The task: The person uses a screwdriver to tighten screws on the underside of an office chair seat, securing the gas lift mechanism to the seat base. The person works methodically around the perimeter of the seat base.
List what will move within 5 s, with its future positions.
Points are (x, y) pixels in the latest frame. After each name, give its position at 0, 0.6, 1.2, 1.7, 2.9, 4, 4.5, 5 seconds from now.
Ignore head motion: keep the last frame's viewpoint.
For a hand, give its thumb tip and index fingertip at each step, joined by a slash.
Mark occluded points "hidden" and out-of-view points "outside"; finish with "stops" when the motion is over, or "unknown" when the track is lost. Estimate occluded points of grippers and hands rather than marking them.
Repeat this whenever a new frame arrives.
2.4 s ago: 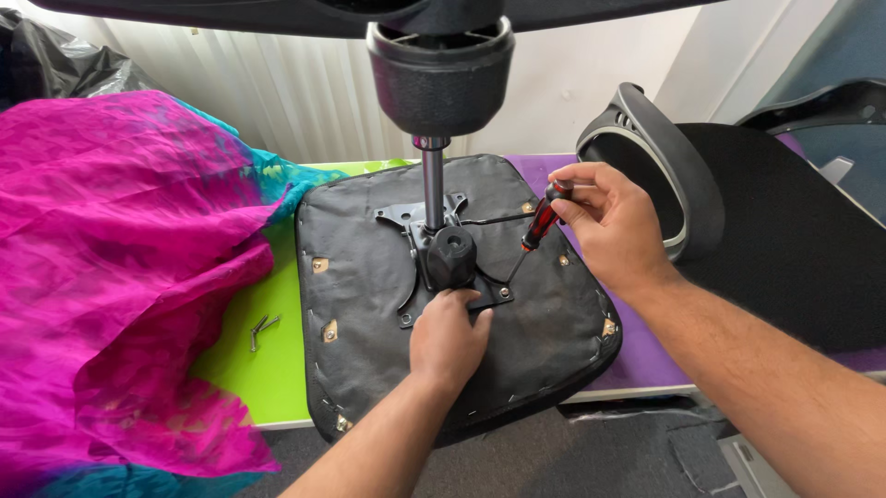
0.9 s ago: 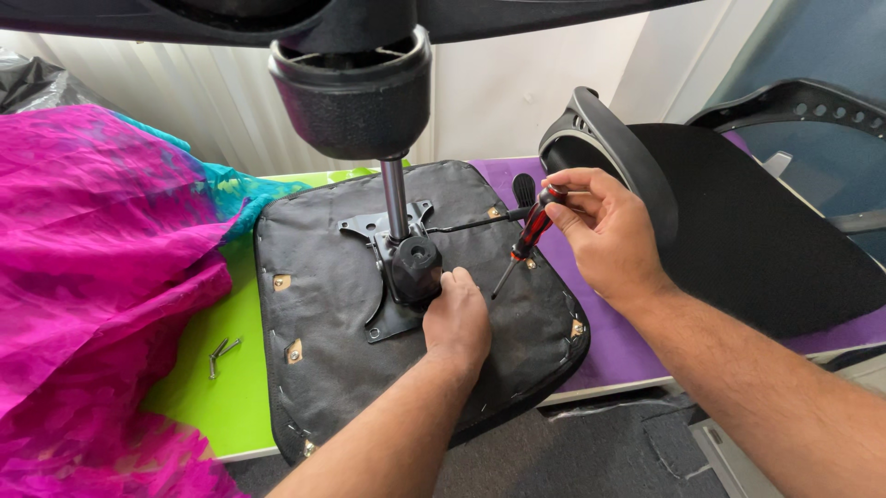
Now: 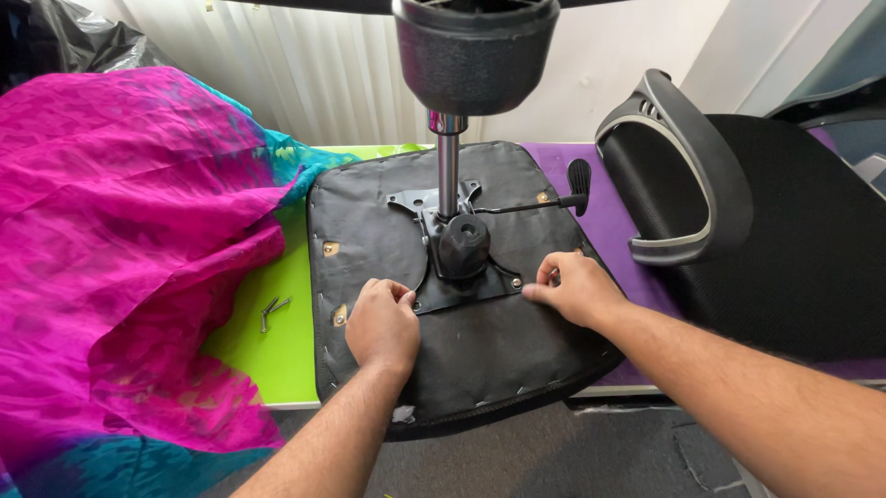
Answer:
red and black screwdriver: (554, 278) (550, 279) (578, 268) (542, 219) (528, 225) (535, 233) stops
right hand: (526, 291)/(545, 287) (523, 293)/(543, 288) (552, 230)/(544, 227) (537, 198)/(541, 170) (536, 212)/(520, 178) (536, 232)/(525, 214) (541, 232)/(529, 211) (545, 232)/(532, 211)

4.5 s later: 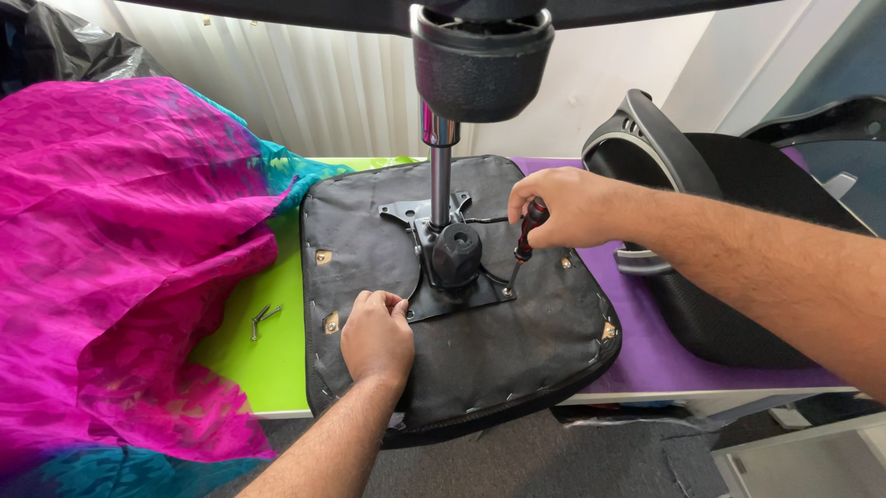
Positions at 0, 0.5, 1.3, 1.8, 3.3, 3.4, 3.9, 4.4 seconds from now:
right hand: (530, 243)/(519, 222) (534, 243)/(522, 222) (521, 239)/(528, 225) (518, 232)/(542, 222) (527, 242)/(521, 220) (514, 238)/(532, 213) (503, 243)/(515, 213) (516, 252)/(516, 227)

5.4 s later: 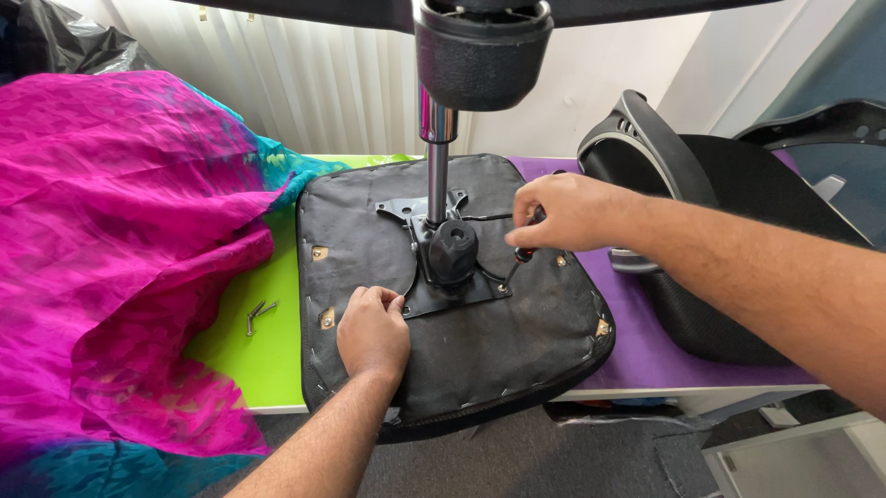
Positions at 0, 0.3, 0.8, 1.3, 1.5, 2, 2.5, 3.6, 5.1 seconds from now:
right hand: (510, 243)/(528, 232) (516, 244)/(532, 229) (518, 245)/(528, 232) (520, 244)/(521, 228) (508, 233)/(528, 219) (506, 238)/(510, 216) (506, 244)/(515, 220) (508, 231)/(534, 214) (530, 239)/(521, 223)

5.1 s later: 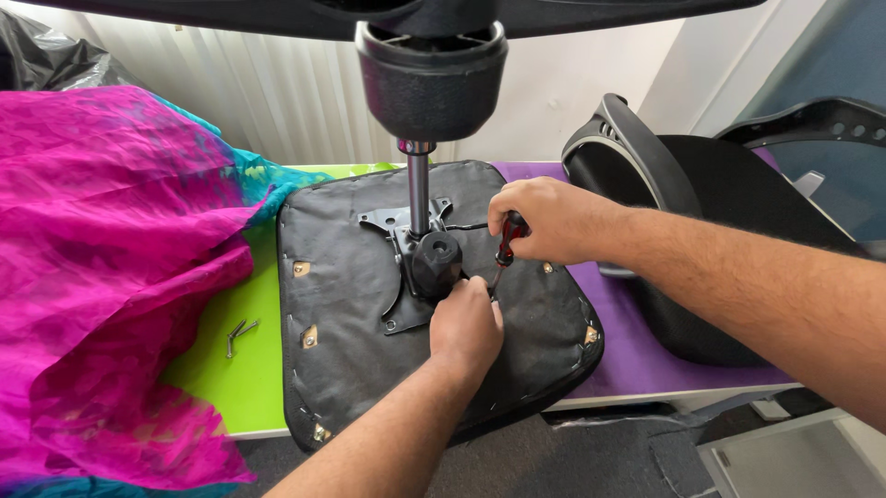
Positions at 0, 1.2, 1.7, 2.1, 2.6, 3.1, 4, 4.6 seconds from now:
red and black screwdriver: (507, 249) (535, 238) stops
right hand: (514, 249)/(504, 234) (546, 234)/(535, 219) (542, 228)/(537, 215) (536, 234)/(531, 219) (536, 239)/(529, 227) (545, 242)/(528, 230) (544, 239)/(535, 226) (534, 224)/(537, 215)

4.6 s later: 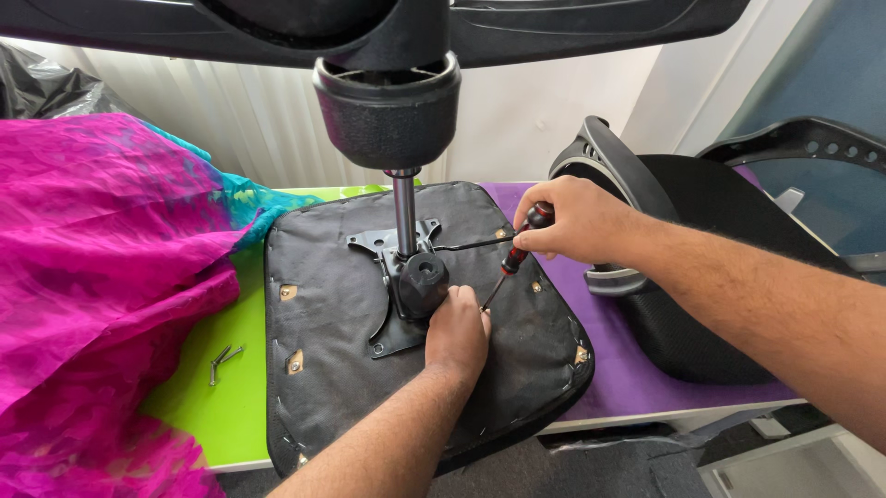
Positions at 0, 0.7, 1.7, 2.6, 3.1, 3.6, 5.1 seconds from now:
red and black screwdriver: (515, 257) (545, 244) (504, 349) (503, 354) (506, 356) (519, 338) (624, 328)
long metal screw: (483, 308) hidden (282, 393) (221, 393) (225, 394) (231, 409) (231, 409)
left hand: (488, 312)/(473, 307) (483, 322)/(464, 328) (246, 399)/(287, 372) (228, 388)/(218, 376) (242, 392)/(217, 387) (316, 405)/(307, 401) (397, 371)/(373, 338)
right hand: (520, 243)/(523, 235) (559, 215)/(565, 221) (545, 340)/(542, 346) (542, 343)/(538, 351) (541, 342)/(538, 353) (561, 333)/(553, 338) (633, 311)/(631, 310)

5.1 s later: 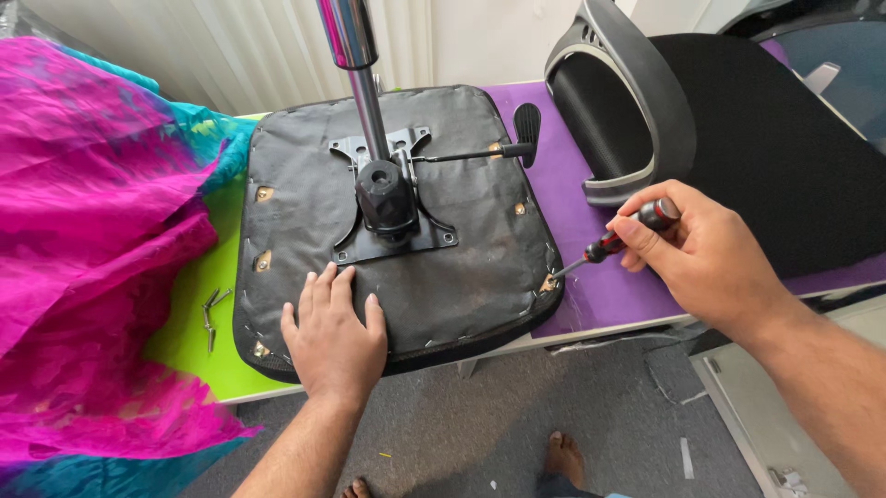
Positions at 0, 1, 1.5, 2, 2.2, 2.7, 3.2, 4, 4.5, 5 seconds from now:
red and black screwdriver: (609, 245) (589, 244) (578, 239) (583, 241) (585, 240) (577, 239) (580, 232) (594, 236) (593, 242) (593, 246)
left hand: (372, 301)/(344, 268) (346, 284)/(333, 270) stops
right hand: (619, 225)/(619, 224) (588, 225)/(612, 211) (561, 229)/(581, 221) (572, 223)/(594, 213) (572, 215)/(589, 211) (558, 235)/(579, 215) (573, 208)/(598, 192) (603, 231)/(603, 208) (598, 216)/(612, 218) (591, 218)/(607, 216)

